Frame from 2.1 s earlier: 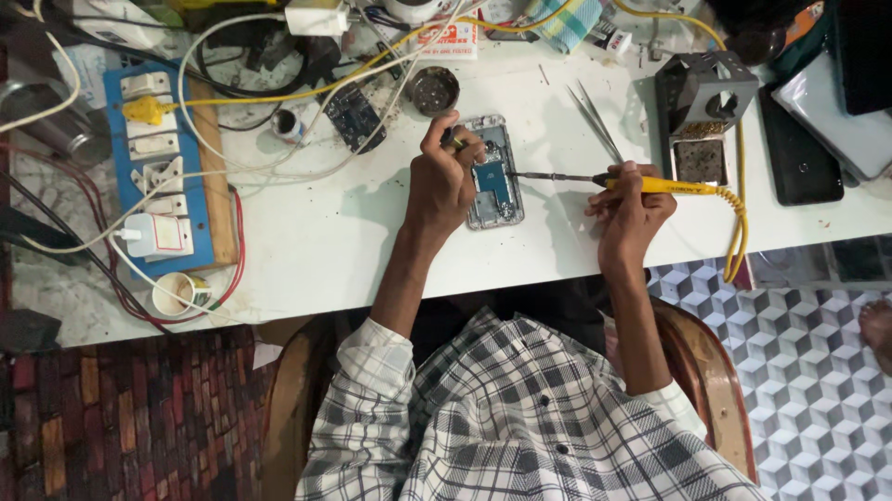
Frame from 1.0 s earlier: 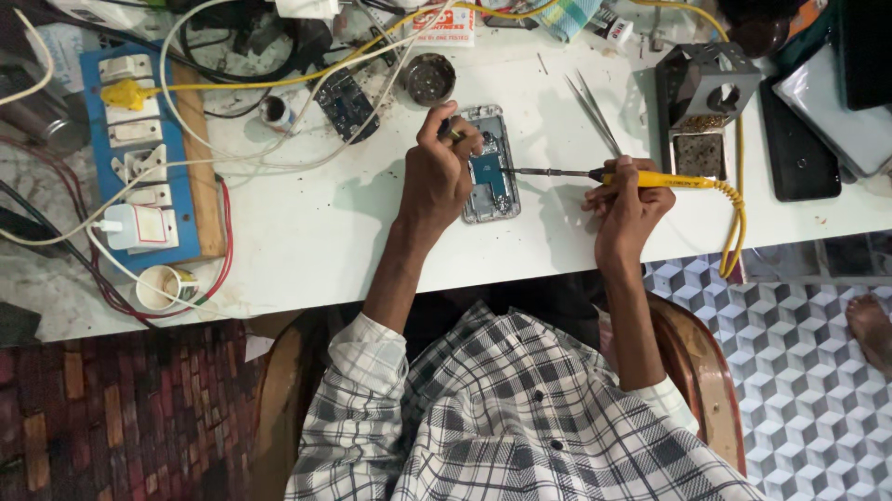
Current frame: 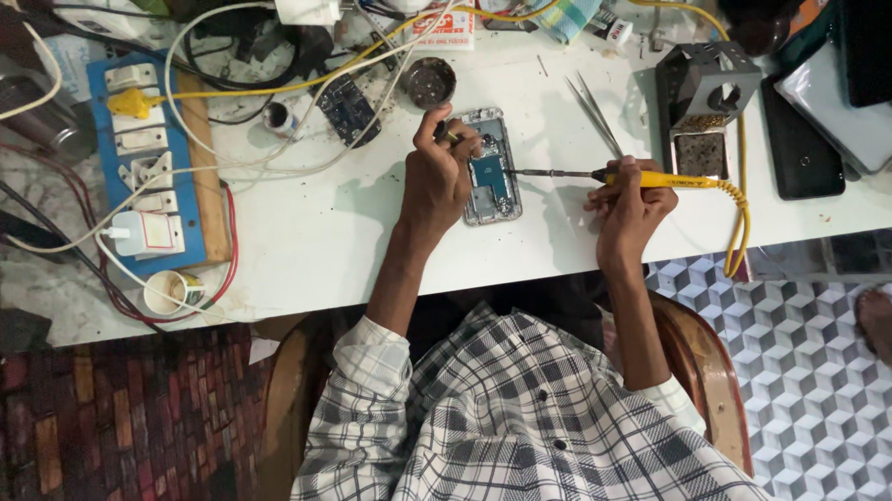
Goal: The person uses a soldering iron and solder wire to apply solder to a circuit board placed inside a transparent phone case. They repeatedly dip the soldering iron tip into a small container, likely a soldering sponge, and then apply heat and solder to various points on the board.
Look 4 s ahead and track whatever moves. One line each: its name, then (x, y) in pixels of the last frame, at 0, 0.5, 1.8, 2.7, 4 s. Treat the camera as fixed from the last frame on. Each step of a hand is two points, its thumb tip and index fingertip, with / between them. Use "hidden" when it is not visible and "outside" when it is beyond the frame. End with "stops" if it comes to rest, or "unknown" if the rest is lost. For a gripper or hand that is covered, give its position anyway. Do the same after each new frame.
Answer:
yellow soldering iron: (634, 178) (632, 179) (657, 183) (654, 197) (662, 187)
small yellow and black screwdriver: (452, 136) (449, 136) (374, 126) (399, 91) (429, 94)
small round metal tin: (429, 84) (429, 84) (429, 84) (442, 74) (467, 85)
left hand: (472, 139)/(445, 109) (466, 139)/(443, 109) (400, 123)/(369, 108) (458, 107)/(398, 75) (480, 113)/(442, 59)
right hand: (634, 161)/(618, 169) (630, 162)/(614, 172) (674, 162)/(657, 177) (659, 181)/(649, 185) (675, 172)/(666, 178)

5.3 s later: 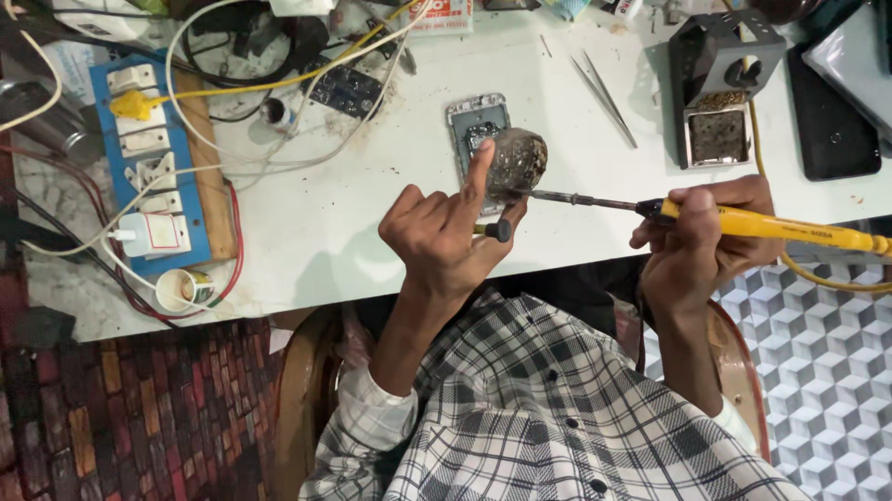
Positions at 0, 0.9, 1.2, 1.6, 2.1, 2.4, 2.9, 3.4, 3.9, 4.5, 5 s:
yellow soldering iron: (697, 216) (697, 209) (698, 237) (697, 232) (692, 241) (676, 269) (676, 269) (672, 262) (663, 265) (649, 262) (640, 263)
small yellow and black screwdriver: (486, 230) (502, 241) (497, 249) (484, 252) (486, 258) (470, 255) (472, 251) (463, 256) (451, 251) (448, 264) (441, 272)
small round metal tin: (514, 163) (531, 191) (517, 183) (520, 196) (523, 199) (503, 193) (501, 191) (494, 193) (489, 186) (486, 196) (470, 200)
left hand: (521, 198)/(483, 139) (533, 219)/(506, 159) (518, 211)/(490, 161) (534, 223)/(488, 172) (533, 222)/(486, 175) (514, 219)/(466, 175) (516, 219)/(468, 168) (512, 218)/(464, 174) (506, 214)/(454, 171) (499, 226)/(447, 188) (485, 221)/(433, 188)
right hand: (710, 191)/(690, 205) (717, 196)/(688, 203) (698, 216)/(685, 215) (701, 214)/(687, 210) (699, 228)/(686, 222) (672, 241)/(658, 244) (670, 240)/(655, 243) (669, 235)/(650, 241) (670, 237)/(655, 242) (646, 232)/(631, 235) (631, 241)/(619, 241)

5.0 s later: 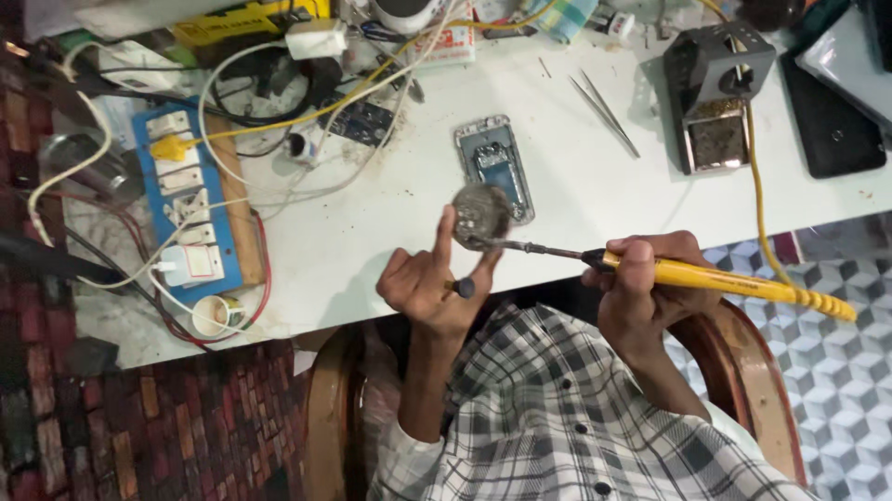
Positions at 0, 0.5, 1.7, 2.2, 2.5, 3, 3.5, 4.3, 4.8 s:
yellow soldering iron: (652, 269) (697, 208) (658, 185) (665, 183) (663, 183) (663, 185) (666, 183) (675, 157) (656, 168)
small yellow and black screwdriver: (457, 287) hidden (426, 119) (476, 109) (448, 108) (457, 121) (458, 120) (464, 125) (464, 124)
small round metal tin: (481, 217) (417, 198) (402, 195) stops
left hand: (497, 236)/(445, 207) (448, 210)/(394, 194) (442, 123)/(462, 106) (486, 115)/(491, 74) (462, 108)/(441, 60) (467, 126)/(425, 79) (469, 123)/(431, 76) (484, 131)/(453, 97) (485, 129)/(451, 88)
right hand: (642, 248)/(630, 248) (701, 198)/(692, 191) (675, 167)/(647, 178) (685, 166)/(657, 177) (683, 168)/(656, 178) (683, 166)/(657, 178) (687, 164)/(663, 176) (693, 144)/(664, 147) (653, 148)/(636, 160)

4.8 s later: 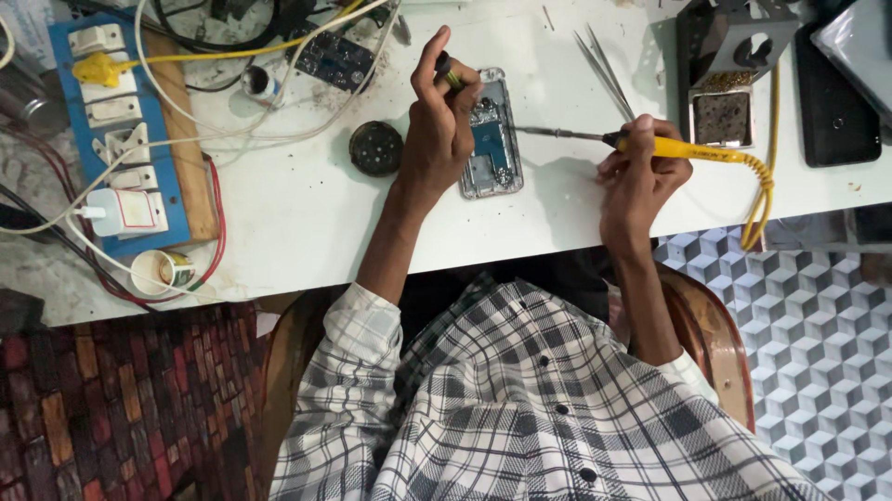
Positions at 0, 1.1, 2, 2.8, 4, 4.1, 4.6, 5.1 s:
yellow soldering iron: (647, 145) (649, 139) (643, 137) (697, 167) (647, 140) stops
small yellow and black screwdriver: (452, 78) (467, 84) (468, 87) (455, 81) (468, 86) (465, 88) (459, 87) (456, 86)
left hand: (474, 86)/(440, 34) (480, 95)/(454, 42) (481, 98)/(453, 40) (465, 99)/(417, 33) (473, 100)/(430, 28) (475, 97)/(430, 32) (470, 94)/(423, 33) (466, 93)/(421, 33)
right hand: (647, 123)/(628, 135) (655, 113)/(638, 132) (644, 113)/(629, 127) (714, 149)/(694, 157) (659, 118)/(649, 130) (662, 118)/(650, 130) stops

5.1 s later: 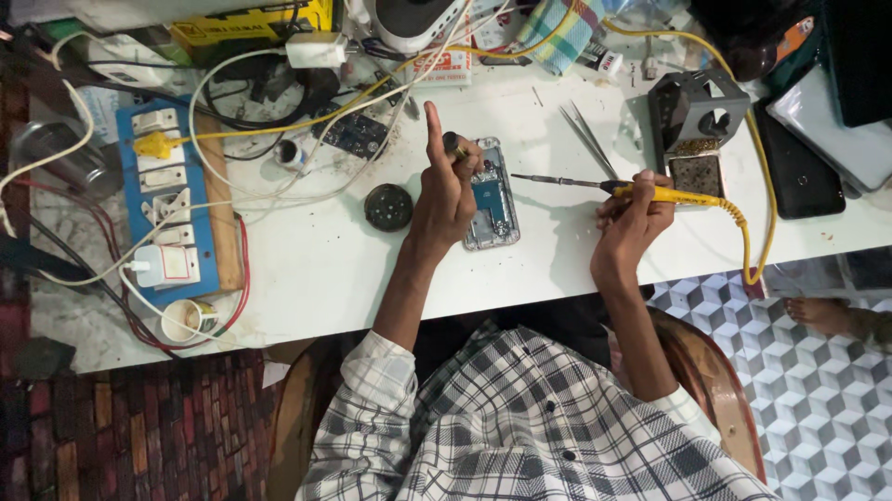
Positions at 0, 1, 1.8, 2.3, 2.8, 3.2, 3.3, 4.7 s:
left hand: (467, 156)/(427, 107) (466, 152)/(425, 102) (462, 153)/(423, 100) (472, 151)/(444, 97) (476, 153)/(431, 110) (476, 157)/(456, 123) (475, 156)/(457, 120) (476, 153)/(451, 110)
right hand: (651, 173)/(637, 187) (650, 170)/(638, 181) (647, 166)/(631, 184) (645, 170)/(635, 182) (645, 156)/(635, 171) (650, 163)/(633, 173) (650, 162)/(635, 175) (629, 164)/(613, 176)

